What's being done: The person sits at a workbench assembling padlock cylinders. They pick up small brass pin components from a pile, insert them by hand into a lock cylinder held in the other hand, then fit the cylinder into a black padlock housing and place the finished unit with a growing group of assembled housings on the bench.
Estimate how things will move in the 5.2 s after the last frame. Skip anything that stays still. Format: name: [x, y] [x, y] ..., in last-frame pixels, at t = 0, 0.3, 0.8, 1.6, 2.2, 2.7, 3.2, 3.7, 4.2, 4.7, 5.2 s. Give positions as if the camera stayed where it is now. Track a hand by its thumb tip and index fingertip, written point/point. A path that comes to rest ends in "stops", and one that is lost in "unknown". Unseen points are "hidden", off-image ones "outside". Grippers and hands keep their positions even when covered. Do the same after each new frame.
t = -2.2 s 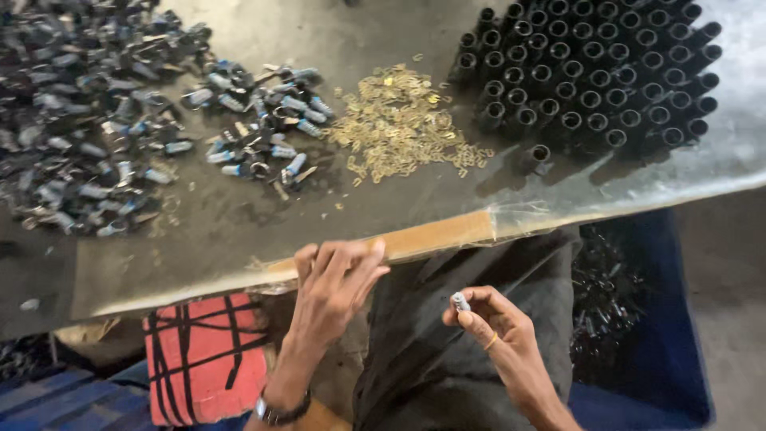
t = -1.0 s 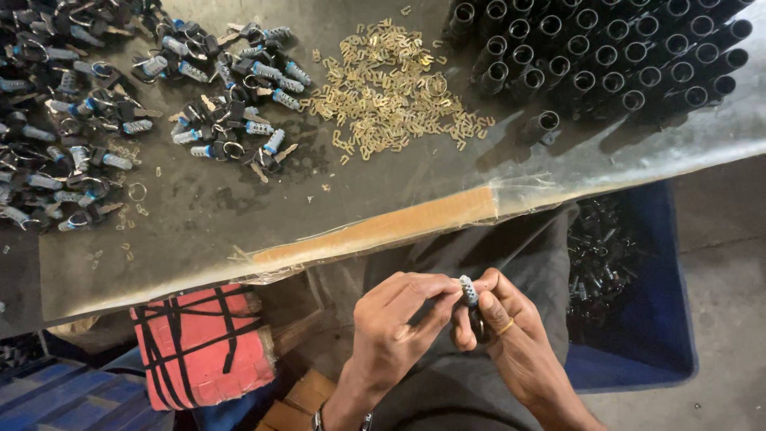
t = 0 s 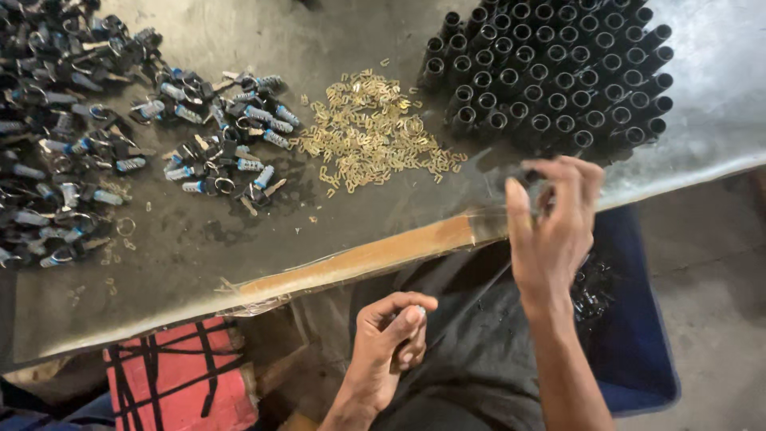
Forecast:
lock cylinder with keys: [263, 178] [263, 178] [263, 178] [263, 178] [273, 194] [448, 292] [423, 313] [461, 359] [465, 342] [461, 335] [459, 335]
black tubular lock housing: [534, 188] [524, 289] [486, 325] [492, 317] hidden hidden hidden hidden hidden hidden hidden
small brass clip: hidden hidden hidden hidden hidden hidden hidden [400, 325] [432, 337] [451, 340] [451, 335]
left hand: [414, 308]/[431, 302] [399, 322]/[431, 295] [412, 335]/[433, 360] [472, 347]/[464, 326] [283, 213]/[266, 195] [376, 250]/[330, 208] [377, 255]/[327, 198] [398, 334]/[393, 323] [427, 342]/[425, 337] [444, 344]/[438, 336] [450, 345]/[442, 336]
right hand: [509, 186]/[531, 170] [537, 301]/[544, 281] [515, 317]/[497, 309] [506, 299]/[502, 310] [473, 309]/[467, 291] [430, 304]/[430, 292] [435, 329]/[414, 324] [453, 365]/[451, 347] [470, 349]/[465, 341] [479, 339]/[465, 342] [478, 337]/[464, 349]

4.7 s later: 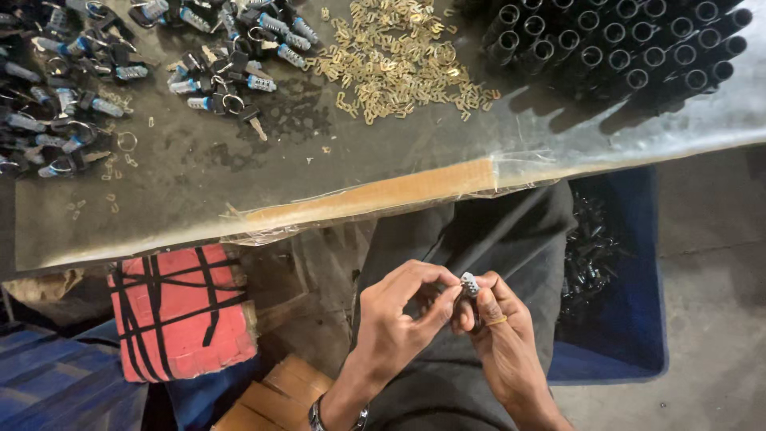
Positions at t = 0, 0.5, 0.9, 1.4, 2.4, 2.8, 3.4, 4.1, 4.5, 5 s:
lock cylinder with keys: [469, 285] [466, 284] [466, 304] [426, 278] [455, 331] [478, 343] hidden hidden hidden hidden
lock cylinder with keys: hidden hidden hidden hidden hidden hidden hidden hidden [262, 59] [447, 258]
black tubular lock housing: [632, 83] [632, 83] [632, 83] [637, 105] [513, 347] [509, 358] [504, 323] hidden hidden hidden
left hand: [454, 288]/[448, 280] [459, 290]/[453, 280] [466, 312]/[469, 295] [423, 280]/[431, 283] [430, 342]/[445, 379] [462, 363]/[450, 373] [476, 344]/[477, 332] [283, 56]/[293, 28] [272, 73]/[261, 59] [362, 150]/[368, 120]
right hand: [487, 290]/[471, 293] [486, 288]/[470, 299] [489, 311]/[478, 289] [607, 94]/[649, 86] [544, 341]/[524, 322] [532, 344]/[520, 332] [511, 299]/[511, 312] [567, 255]/[567, 242] [466, 268]/[462, 255] [435, 265]/[423, 262]

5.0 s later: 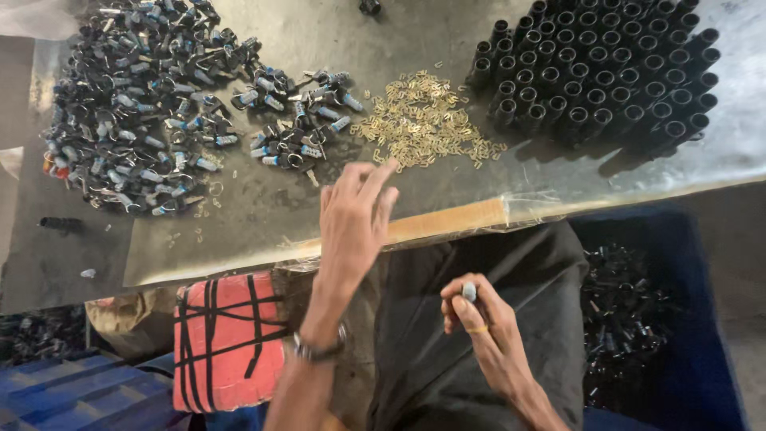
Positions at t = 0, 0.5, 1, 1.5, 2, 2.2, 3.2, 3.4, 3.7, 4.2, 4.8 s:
lock cylinder with keys: [469, 292] [486, 305] [481, 311] [485, 324] [484, 325] [484, 323] [457, 336] [460, 338] [452, 307] [481, 344] [499, 358]
black tubular lock housing: [669, 134] [669, 134] [669, 134] [669, 134] [669, 134] [669, 134] [669, 134] [678, 136] [677, 195] [528, 350] [533, 357]
small brass clip: hidden hidden [454, 320] [473, 315] [474, 319] hidden hidden hidden hidden hidden hidden
left hand: [393, 196]/[397, 172] [400, 238]/[392, 205] [444, 324]/[445, 314] [465, 322]/[463, 309] [467, 323]/[459, 315] [468, 324]/[460, 316] [456, 336]/[460, 332] [460, 338]/[461, 335] [445, 307]/[464, 296] [455, 339]/[469, 370] [484, 365]/[460, 369]
right hand: [458, 297]/[448, 296] [492, 308]/[471, 308] [490, 317]/[469, 313] [501, 329]/[483, 332] [499, 330]/[481, 333] [496, 331]/[480, 331] [657, 157]/[693, 165] [657, 139]/[704, 145] [669, 209]/[694, 202] [557, 348]/[542, 334] [540, 351]/[540, 345]

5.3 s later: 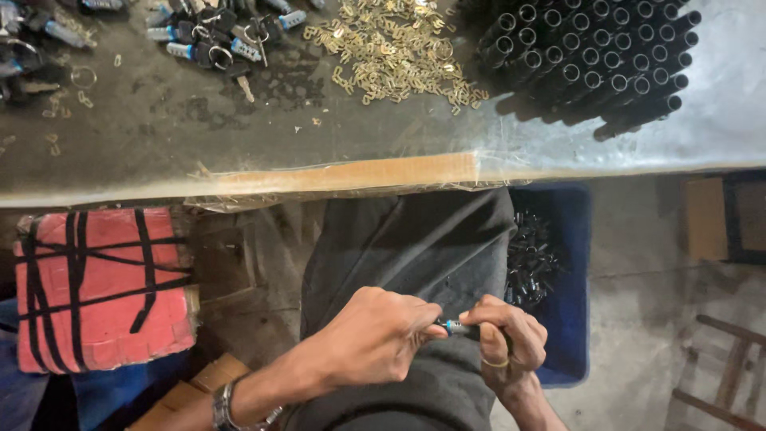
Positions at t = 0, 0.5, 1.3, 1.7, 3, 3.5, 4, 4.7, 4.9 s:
lock cylinder with keys: [452, 326] [427, 309] [347, 134] [347, 134] [347, 134] [347, 134] [351, 155] [436, 290] [447, 301]
black tubular lock housing: [481, 330] [491, 309] [415, 249] [466, 288] [467, 312] [450, 301] [450, 268] [481, 293] [492, 310]
left hand: [435, 336]/[413, 331] [414, 301]/[429, 327] [393, 249]/[399, 232] [438, 288]/[443, 275] [441, 329]/[447, 310] [349, 216]/[345, 203] [336, 161]/[336, 152] [411, 296]/[433, 313] [420, 312]/[434, 345]
right hand: [488, 315]/[476, 314] [527, 316]/[481, 288] [425, 251]/[428, 229] [446, 297]/[461, 252] [463, 329]/[474, 304] [466, 308]/[448, 288] [407, 267]/[424, 254] [439, 298]/[438, 287] [445, 316]/[454, 290]

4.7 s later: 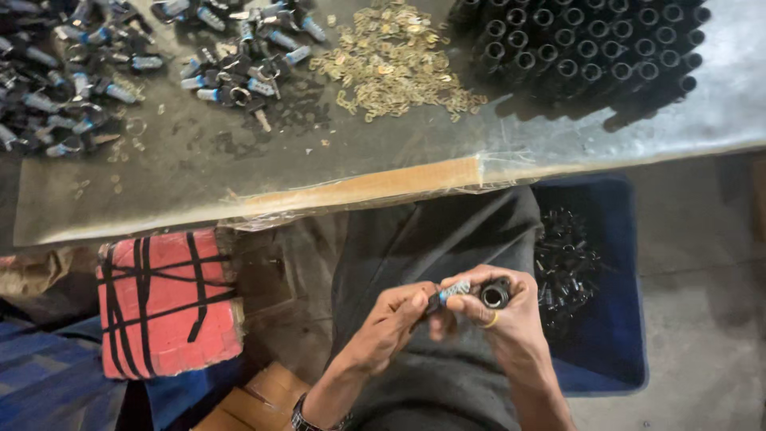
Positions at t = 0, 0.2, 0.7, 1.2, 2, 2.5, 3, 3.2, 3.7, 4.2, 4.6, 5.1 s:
lock cylinder with keys: [451, 293] [462, 304] [476, 321] [479, 331] hidden hidden hidden hidden hidden hidden hidden hidden
lock cylinder with keys: [296, 55] [296, 55] [296, 55] [296, 55] [296, 55] [327, 140] [450, 283] [475, 289] [449, 281] [445, 281] [456, 290] [454, 309]
black tubular lock housing: [494, 295] [507, 311] [510, 322] [518, 334] hidden hidden hidden hidden hidden hidden hidden hidden
small brass clip: hidden hidden hidden hidden hidden hidden [368, 117] [368, 117] [371, 126] [397, 209] [418, 279] [423, 327]
left hand: [424, 299]/[450, 316] [433, 314]/[450, 347] [457, 329]/[447, 352] [459, 345]/[447, 340] [289, 102]/[299, 86] [336, 162]/[327, 149] [328, 147]/[353, 109] [335, 154]/[358, 112] [376, 166]/[379, 131] [386, 250]/[383, 237] [408, 277]/[413, 273] [413, 322]/[415, 315]
right hand: [455, 301]/[455, 290] [463, 318]/[472, 293] [526, 316]/[515, 307] [513, 318]/[517, 318] [586, 279]/[596, 272] [452, 294]/[469, 257] [444, 290]/[430, 284] [474, 293]/[450, 288] [452, 286]/[431, 289] [446, 290]/[438, 283] [454, 303]/[457, 293] [456, 328]/[460, 318]

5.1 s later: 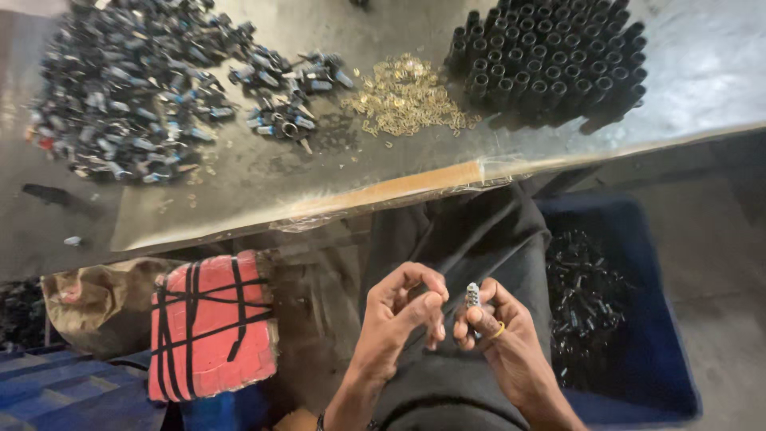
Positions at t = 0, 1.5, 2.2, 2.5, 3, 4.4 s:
lock cylinder with keys: [472, 296] [466, 292] [453, 297] [420, 281] [420, 278] [481, 300]
black tubular lock housing: [633, 95] [633, 95] [633, 95] [633, 95] [640, 182] [500, 294]
small brass clip: [444, 299] [457, 280] hidden hidden hidden hidden
left hand: [435, 294]/[436, 291] [450, 287]/[446, 277] [449, 294]/[450, 282] [416, 282]/[424, 273] [418, 275]/[437, 265] [480, 314]/[473, 304]
right hand: [474, 311]/[478, 306] [466, 304]/[474, 304] [485, 298]/[483, 283] [622, 121]/[670, 107] [638, 187]/[641, 183] [505, 278]/[511, 289]

